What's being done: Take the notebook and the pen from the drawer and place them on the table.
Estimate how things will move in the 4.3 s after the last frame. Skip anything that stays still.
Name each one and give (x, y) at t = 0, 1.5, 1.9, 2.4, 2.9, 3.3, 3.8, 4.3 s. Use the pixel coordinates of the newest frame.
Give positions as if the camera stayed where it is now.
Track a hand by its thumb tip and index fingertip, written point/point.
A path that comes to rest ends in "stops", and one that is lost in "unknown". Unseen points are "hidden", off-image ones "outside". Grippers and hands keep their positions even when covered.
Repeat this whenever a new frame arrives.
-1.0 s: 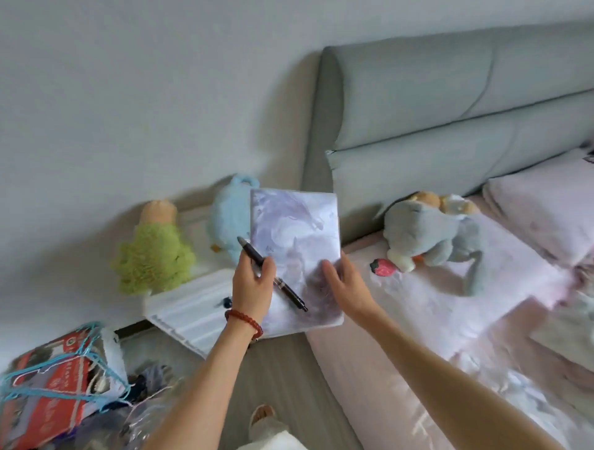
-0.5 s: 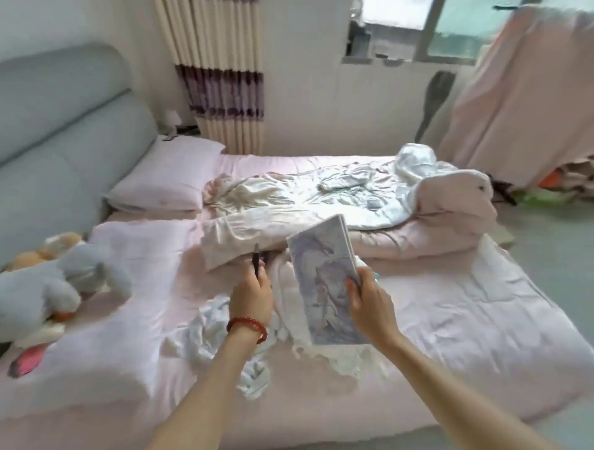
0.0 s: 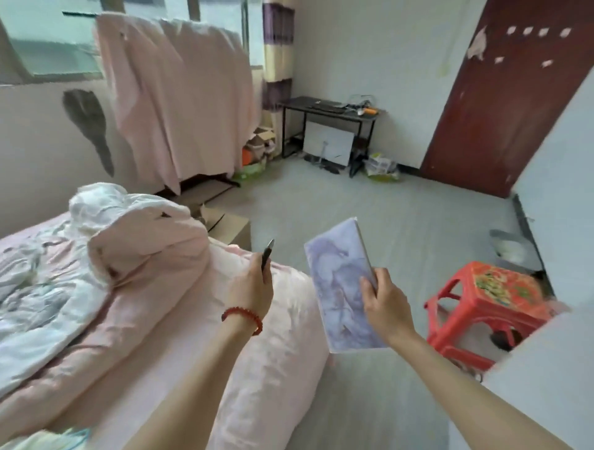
purple illustrated notebook: (344, 289) (385, 78) (377, 73) (351, 78) (331, 81) (312, 93) (307, 94) (304, 98)
black pen: (265, 259) (365, 59) (358, 62) (329, 68) (314, 76) (300, 86) (298, 91) (301, 96)
left hand: (264, 256)/(265, 248) (367, 57)/(365, 60) (360, 61)/(358, 61) (330, 68)/(329, 69) (314, 77)/(315, 77) (300, 86)/(300, 86) (297, 91)/(297, 92) (300, 95)/(301, 97)
right hand: (364, 277)/(369, 279) (391, 73)/(392, 75) (382, 70)/(382, 72) (354, 76)/(354, 78) (334, 79)/(334, 81) (316, 91)/(316, 92) (310, 93)/(311, 95) (308, 98)/(309, 99)

